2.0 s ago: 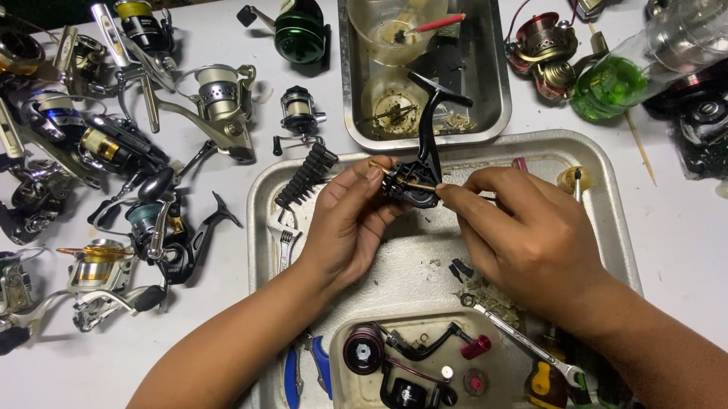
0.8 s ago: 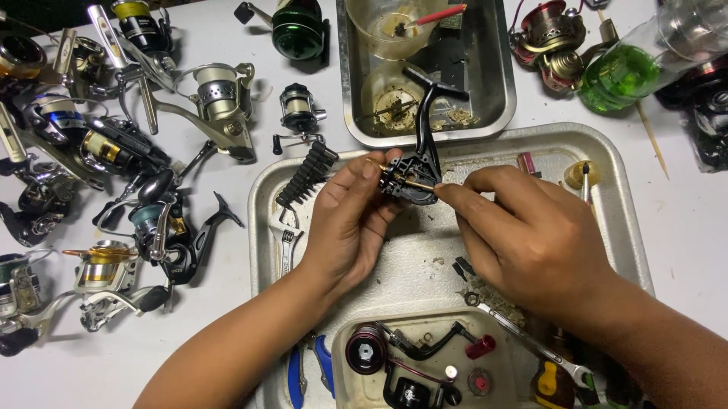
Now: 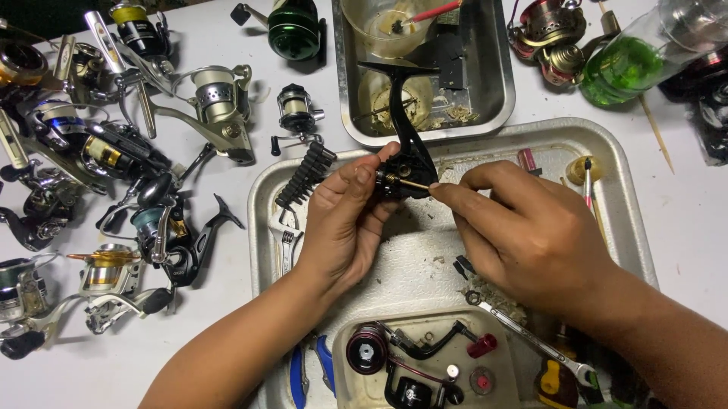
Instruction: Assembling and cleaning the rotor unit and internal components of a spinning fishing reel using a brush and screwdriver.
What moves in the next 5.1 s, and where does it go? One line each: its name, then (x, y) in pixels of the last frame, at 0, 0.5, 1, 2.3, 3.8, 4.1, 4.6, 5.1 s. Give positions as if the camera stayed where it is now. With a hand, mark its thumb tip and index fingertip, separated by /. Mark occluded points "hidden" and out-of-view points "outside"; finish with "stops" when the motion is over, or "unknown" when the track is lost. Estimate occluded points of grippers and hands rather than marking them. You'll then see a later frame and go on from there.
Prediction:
black spinning reel body: (407, 173) (408, 167) (399, 171) (386, 192) (428, 196) (449, 223) (442, 214) (452, 237)
long wooden skewer: (419, 185) (431, 181) (431, 186) (561, 260) hidden hidden hidden hidden
left hand: (368, 173)/(378, 161) (368, 172)/(378, 157) (359, 168)/(373, 159) (363, 180)/(379, 166) (395, 198)/(405, 182) (429, 248)/(441, 225) (420, 233)/(434, 215) (422, 230)/(436, 220)
right hand: (469, 199)/(438, 187) (480, 196)/(452, 180) (475, 204)/(451, 185) (489, 244)/(493, 238) (497, 250)/(486, 225) (483, 228)/(480, 170) (488, 219)/(481, 204) (489, 217)/(486, 181)

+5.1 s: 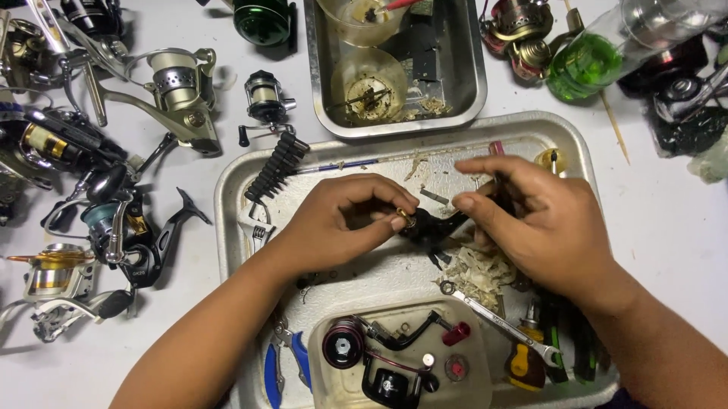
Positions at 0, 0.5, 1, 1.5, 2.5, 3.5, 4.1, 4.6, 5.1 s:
black spinning reel body: (430, 227) (448, 254) (445, 253) (449, 257) (426, 186) (380, 186) (374, 183) (363, 214) (321, 170)
black screwdriver bit holder: (276, 168) (276, 168) (276, 168) (276, 168) (276, 168) (270, 169) (258, 177) (246, 185) hidden
left hand: (400, 221)/(413, 211) (411, 239)/(420, 235) (407, 235)/(412, 237) (408, 245)/(415, 237) (331, 146)/(323, 185) (255, 219)/(252, 175) (271, 162)/(263, 116) (342, 225)/(362, 184) (299, 185)/(307, 149)
right hand: (466, 207)/(463, 170) (433, 184)/(429, 168) (429, 176)/(422, 171) (430, 185)/(421, 172) (469, 138)/(469, 105) (336, 141)/(315, 120) (330, 111)/(309, 94) (302, 151)/(275, 125) (347, 85)/(387, 86)

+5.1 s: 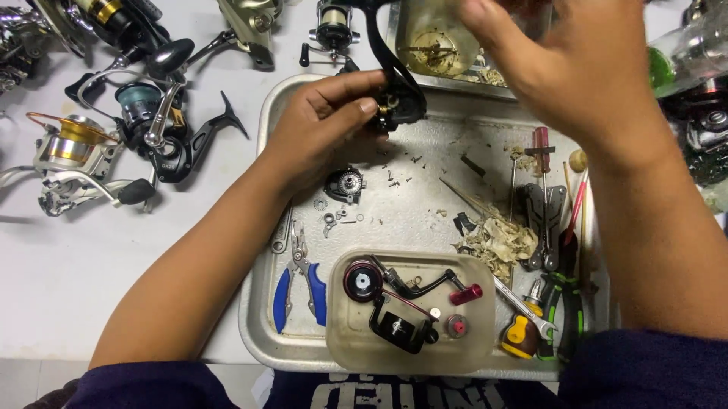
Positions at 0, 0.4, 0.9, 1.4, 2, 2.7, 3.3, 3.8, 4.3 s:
black spinning reel body: (398, 102) (381, 77) (376, 78) (381, 82) (382, 83) (383, 89) (367, 95) (361, 77) (366, 84)
crumpled dirty tissue: (498, 242) (498, 242) (498, 242) (498, 242) (523, 255) (499, 246) (518, 275) (433, 148) (455, 164)
left hand: (376, 110)/(386, 79) (363, 89)/(360, 61) (372, 96)/(352, 64) (375, 98)/(353, 75) (376, 99)/(350, 77) (379, 108)/(355, 79) (367, 88)/(368, 64) (344, 72)/(358, 44) (344, 63)/(366, 50)
right hand: (469, 13)/(503, 27) (477, 175)/(496, 192) (541, 188)/(535, 169) (540, 257)/(536, 240) (553, 248)/(554, 250) (535, 249)/(540, 257) (513, 261)/(520, 250) (438, 177)/(454, 164) (464, 173)/(459, 178)

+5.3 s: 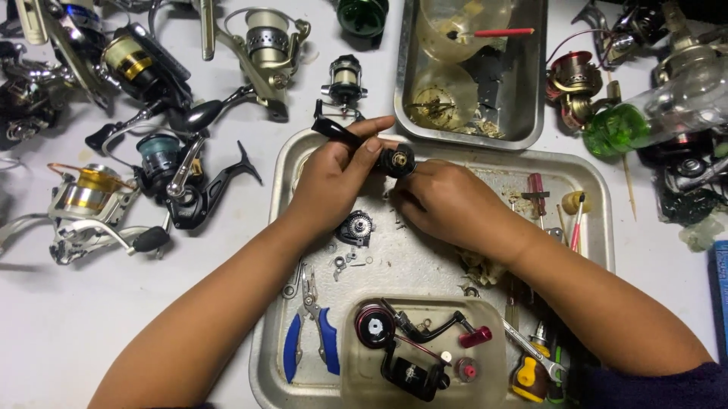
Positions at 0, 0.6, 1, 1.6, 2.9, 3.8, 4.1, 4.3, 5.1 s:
black spinning reel body: (392, 159) (454, 175) (449, 181) (448, 185) (448, 185) (447, 186) (447, 190) (448, 184) (445, 180)
crumpled dirty tissue: (482, 266) (482, 266) (482, 266) (482, 266) (482, 266) (482, 266) (482, 266) (482, 266) (476, 252)
left hand: (374, 142)/(392, 119) (445, 150)/(463, 134) (445, 153)/(460, 142) (444, 156)/(458, 147) (441, 159)/(454, 146) (444, 157)/(457, 145) (445, 162)/(460, 147) (443, 156)/(457, 145) (439, 159)/(455, 134)
right hand: (404, 204)/(400, 192) (499, 168)/(499, 164) (477, 173)/(472, 174) (474, 176)/(466, 174) (474, 184)/(466, 181) (471, 187)/(464, 183) (469, 191)/(463, 185) (481, 183)/(472, 173) (497, 272)/(499, 274)

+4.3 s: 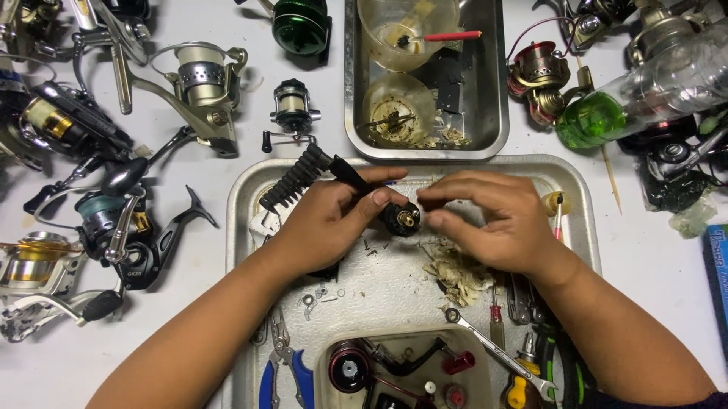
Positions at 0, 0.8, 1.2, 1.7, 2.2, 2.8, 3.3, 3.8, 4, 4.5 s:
black spinning reel body: (399, 217) (395, 213) (395, 214) (393, 205) (388, 210) (376, 206) (369, 201) stops
crumpled dirty tissue: (458, 273) (451, 273) (453, 280) (465, 288) stops
pink-handled screwdriver: hidden (511, 204) (511, 204) (511, 204) (513, 197) (545, 231) (528, 260) stops
long screwdriver with clear handle and red collar: (496, 311) (496, 311) (496, 311) (496, 311) (496, 311) (496, 311) (490, 276) (578, 299) (637, 290) hidden
left hand: (388, 190)/(406, 171) (381, 196)/(402, 161) (380, 198)/(400, 165) (381, 188)/(399, 175) (379, 188)/(395, 172) (370, 178)/(387, 155) (359, 170)/(377, 149) (359, 169)/(382, 153) (360, 168)/(384, 154) (364, 163)/(383, 151)
right hand: (434, 212)/(424, 201) (471, 294)/(474, 295) (478, 310)/(471, 296) (550, 225)/(553, 185) (518, 218)/(523, 175) (549, 261)/(549, 212) (489, 336)/(502, 319) (597, 325)/(606, 300) (672, 305)/(700, 280) outside

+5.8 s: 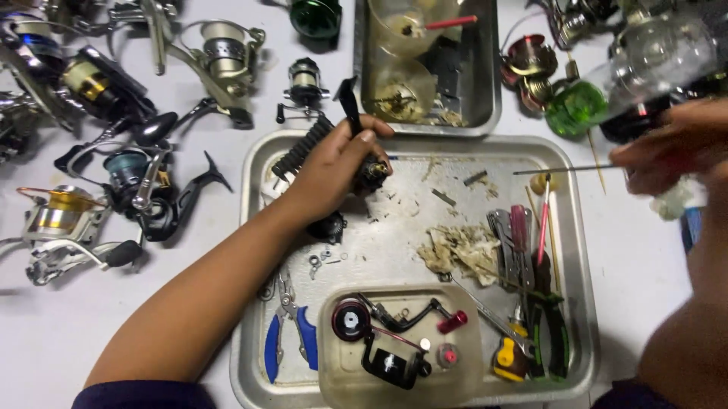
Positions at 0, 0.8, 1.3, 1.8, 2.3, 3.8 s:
long screwdriver with clear handle and red collar: (620, 166) (514, 114) (510, 117) (505, 121) (486, 133) (479, 142)
left hand: (370, 132)/(389, 133) (367, 130)/(380, 151) (367, 129)/(380, 150) (368, 129)/(381, 156) (366, 127)/(381, 153) (365, 125)/(366, 152)
right hand: (722, 174)/(651, 124) (567, 88)/(543, 87) (561, 93)/(536, 91) (547, 102)/(529, 94) (528, 135)/(560, 44) (511, 139)/(586, 87)

